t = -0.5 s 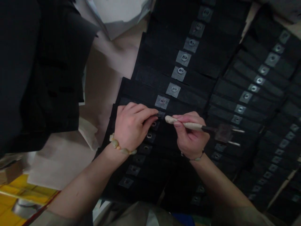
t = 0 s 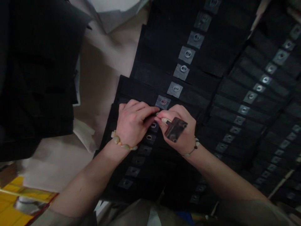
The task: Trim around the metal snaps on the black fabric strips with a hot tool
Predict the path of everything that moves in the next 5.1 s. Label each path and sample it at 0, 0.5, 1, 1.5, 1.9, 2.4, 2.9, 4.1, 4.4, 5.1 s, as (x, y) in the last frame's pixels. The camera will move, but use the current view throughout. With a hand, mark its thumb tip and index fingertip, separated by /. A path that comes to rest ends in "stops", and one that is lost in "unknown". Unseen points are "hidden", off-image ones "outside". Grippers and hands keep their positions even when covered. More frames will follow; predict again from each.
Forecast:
pronged metal tool with white wrapped handle: (173, 127) (153, 128) (217, 106) (194, 116) (194, 111) (142, 113) (241, 80) (253, 62) (239, 60) (236, 51)
left hand: (157, 116)/(158, 110) (155, 118)/(156, 109) (166, 100)/(167, 99) (165, 100)/(166, 98) (165, 100)/(163, 95) (159, 101)/(160, 94) (178, 88)/(178, 86) (180, 79)/(181, 74) (185, 69)/(185, 68) (184, 69)/(182, 68)
right hand: (161, 118)/(160, 118) (155, 117)/(153, 119) (180, 105)/(185, 99) (171, 104)/(173, 102) (167, 102)/(168, 101) (153, 102)/(152, 104) (200, 82)/(204, 80) (202, 68)/(206, 66) (201, 63)/(204, 61) (193, 60)/(196, 60)

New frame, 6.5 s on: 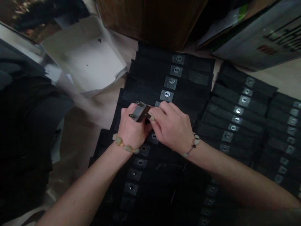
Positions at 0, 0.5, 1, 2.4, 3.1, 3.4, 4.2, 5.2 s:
pronged metal tool with white wrapped handle: (142, 113) (200, 106) (197, 105) (190, 98) (194, 92) (208, 86) (180, 78) (212, 65)
left hand: (150, 118)/(152, 115) (161, 107)/(162, 105) (161, 107)/(162, 105) (160, 106)/(159, 104) (159, 105)/(158, 100) (168, 96)/(170, 93) (163, 92)/(163, 90) (171, 81)/(174, 78)
right hand: (150, 116)/(147, 114) (172, 105)/(174, 104) (168, 106)/(171, 105) (163, 102)/(165, 103) (168, 96)/(169, 97) (180, 88)/(181, 88) (164, 87)/(166, 89) (184, 71)/(185, 73)

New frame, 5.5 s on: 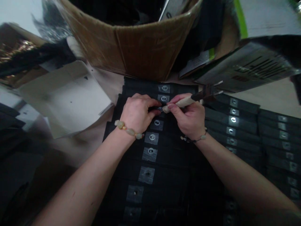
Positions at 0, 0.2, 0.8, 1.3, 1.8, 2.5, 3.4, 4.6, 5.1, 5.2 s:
pronged metal tool with white wrapped handle: (194, 98) (185, 101) (150, 86) (147, 90) (218, 78) (196, 84) (153, 78) (183, 65) (162, 67) (176, 64)
left hand: (158, 109)/(160, 106) (158, 109)/(158, 107) (153, 107)/(153, 100) (151, 108)/(151, 103) (160, 104)/(161, 97) (162, 99)/(164, 96) unknown
right hand: (167, 104)/(169, 105) (162, 105)/(165, 106) (152, 103)/(152, 101) (152, 103)/(151, 99) (187, 82)/(185, 84) (173, 91)/(174, 91) (159, 92)/(157, 88) (167, 77)/(168, 78) (158, 80)/(160, 78) (163, 78)/(166, 78)

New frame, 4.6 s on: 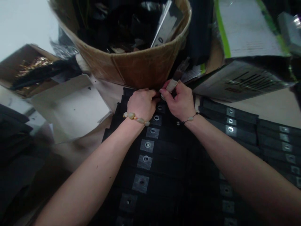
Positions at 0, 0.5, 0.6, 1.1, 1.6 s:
pronged metal tool with white wrapped handle: (176, 78) (158, 79) (170, 77) (193, 74) (175, 91)
left hand: (157, 98)/(158, 98) (154, 96)/(154, 97) (154, 97)/(156, 97) (147, 82)/(151, 91) (146, 84)/(144, 99)
right hand: (161, 89)/(164, 89) (153, 91)/(156, 88) (158, 89)/(162, 89) (163, 79)/(166, 81) (165, 92)/(168, 95)

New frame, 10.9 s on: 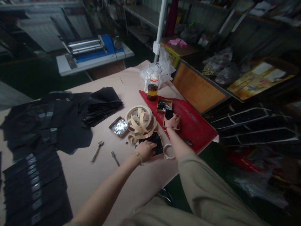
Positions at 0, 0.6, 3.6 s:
black smartphone: (169, 115) (169, 114) (170, 121)
cream tape strip unwound from a roll: (141, 127) (140, 122) (137, 161)
left hand: (153, 151)/(156, 147) (152, 131)/(155, 127) (118, 216)/(111, 205)
right hand: (165, 118)/(173, 114) (167, 117)/(174, 113) (118, 205)/(112, 198)

